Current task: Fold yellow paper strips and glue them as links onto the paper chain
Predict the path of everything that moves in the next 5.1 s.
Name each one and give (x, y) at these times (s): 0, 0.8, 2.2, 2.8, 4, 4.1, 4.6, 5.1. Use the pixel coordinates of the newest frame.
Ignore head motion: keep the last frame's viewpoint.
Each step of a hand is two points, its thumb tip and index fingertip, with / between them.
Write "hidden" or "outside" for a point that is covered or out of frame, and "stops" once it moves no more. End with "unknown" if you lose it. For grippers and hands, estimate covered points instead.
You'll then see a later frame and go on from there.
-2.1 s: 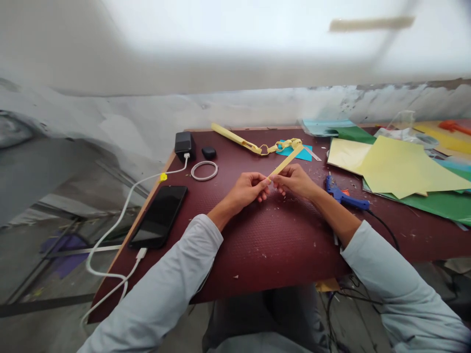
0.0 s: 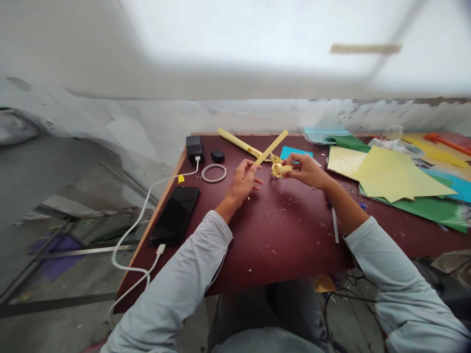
yellow paper strip: (270, 149) (261, 166) (273, 178) (271, 174) (268, 185) (268, 185) (276, 192) (273, 191)
left hand: (255, 166)/(255, 168) (238, 163)/(238, 172) (277, 179)/(273, 184) (273, 177)/(271, 180) (274, 184)/(272, 189) (273, 185)/(271, 189) (269, 189)/(270, 189) (267, 191)/(274, 193)
right hand: (284, 172)/(290, 166) (288, 166)/(295, 169) (271, 190)/(281, 190) (273, 187)/(273, 183) (271, 186)/(271, 185) (271, 187)/(270, 185) (277, 197)/(270, 196) (280, 195)/(274, 198)

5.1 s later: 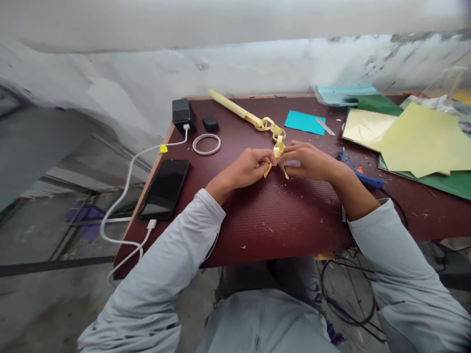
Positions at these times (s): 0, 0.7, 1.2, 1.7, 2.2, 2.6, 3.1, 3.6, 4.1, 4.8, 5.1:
yellow paper strip: (275, 164) (277, 174) (278, 177) (276, 175) (275, 174) (274, 171) (273, 166) (275, 166) (282, 153) (284, 158) (288, 170)
left hand: (268, 164)/(277, 167) (273, 180)/(279, 176) (275, 178)/(274, 178) (271, 174)/(272, 177) (276, 178)/(274, 180) (269, 175)/(270, 176) (271, 175)/(272, 174) (277, 176)/(286, 167) (281, 168)/(286, 150) (270, 169)/(287, 163) (279, 172)/(282, 175)
right hand: (284, 169)/(277, 172) (285, 179)/(283, 177) (281, 186)/(286, 181) (279, 184)/(278, 181) (281, 175)/(288, 174) (281, 180)/(291, 177) (274, 158)/(284, 166) (276, 150)/(285, 165) (283, 155)/(283, 154) (288, 155)/(286, 160) (285, 164)/(288, 174)

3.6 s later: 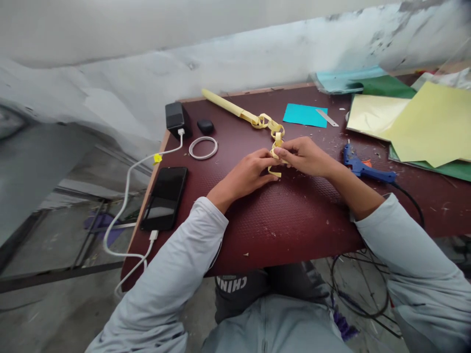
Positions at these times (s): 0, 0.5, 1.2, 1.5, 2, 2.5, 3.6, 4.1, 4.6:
yellow paper strip: (274, 167) (281, 152) (284, 157) (289, 170) (282, 174) (283, 174) (289, 165) (288, 166) hidden
blue hot glue gun: (358, 168) (358, 168) (358, 168) (358, 168) (358, 168) (358, 168) (358, 168) (361, 176) (349, 164)
left hand: (277, 177)/(286, 166) (281, 169)/(285, 149) (270, 170)/(287, 163) (280, 172)/(283, 175) (278, 172)/(281, 176) (278, 172)/(281, 174) (279, 175)/(285, 178) (280, 174)/(284, 180) unknown
right hand: (274, 150)/(286, 164) (282, 155)/(282, 153) (287, 153)/(286, 159) (285, 164)/(288, 174) (285, 176)/(284, 175) (282, 178)/(285, 176) (369, 158)/(359, 143) (369, 185)/(364, 174) (345, 175)/(344, 169)

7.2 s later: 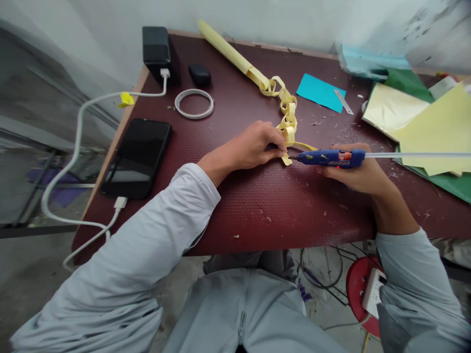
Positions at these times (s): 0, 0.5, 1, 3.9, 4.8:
blue hot glue gun: (335, 158) (332, 164) (342, 159) hidden (374, 158)

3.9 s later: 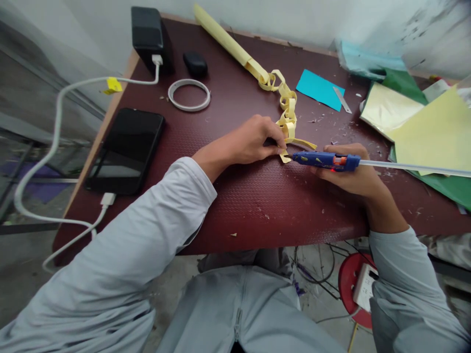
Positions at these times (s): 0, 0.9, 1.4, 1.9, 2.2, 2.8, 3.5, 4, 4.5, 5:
yellow paper strip: (292, 142) (294, 142) (291, 143) (293, 145) (292, 150) (292, 154) (291, 159) (290, 161) (291, 160) (295, 158)
left hand: (288, 153)/(287, 152) (284, 152)/(287, 154) (282, 152)/(288, 154) (284, 156)/(291, 157) (287, 160)/(291, 157) (286, 160)/(278, 158) unknown

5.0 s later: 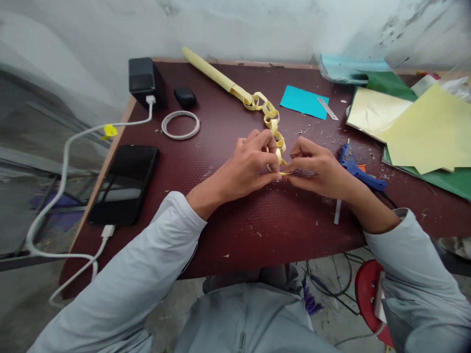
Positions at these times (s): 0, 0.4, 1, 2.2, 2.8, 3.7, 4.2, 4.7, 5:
yellow paper strip: (282, 173) (282, 172) (287, 162) (286, 160) (286, 156) stops
left hand: (279, 173)/(274, 175) (280, 171)/(277, 174) (287, 166)/(280, 168) (287, 160)/(287, 157) (286, 157)/(284, 160) (284, 159)/(286, 149) (283, 160)/(280, 162) (282, 163)/(283, 164) (279, 163)/(280, 165)
right hand: (285, 177)/(287, 176) (286, 176)/(288, 176) (292, 172)/(289, 167) (291, 167)/(287, 159) (290, 163)/(290, 159) (290, 164)/(288, 156) (289, 165)/(285, 163) (287, 164)/(287, 167) (288, 164)/(286, 169)

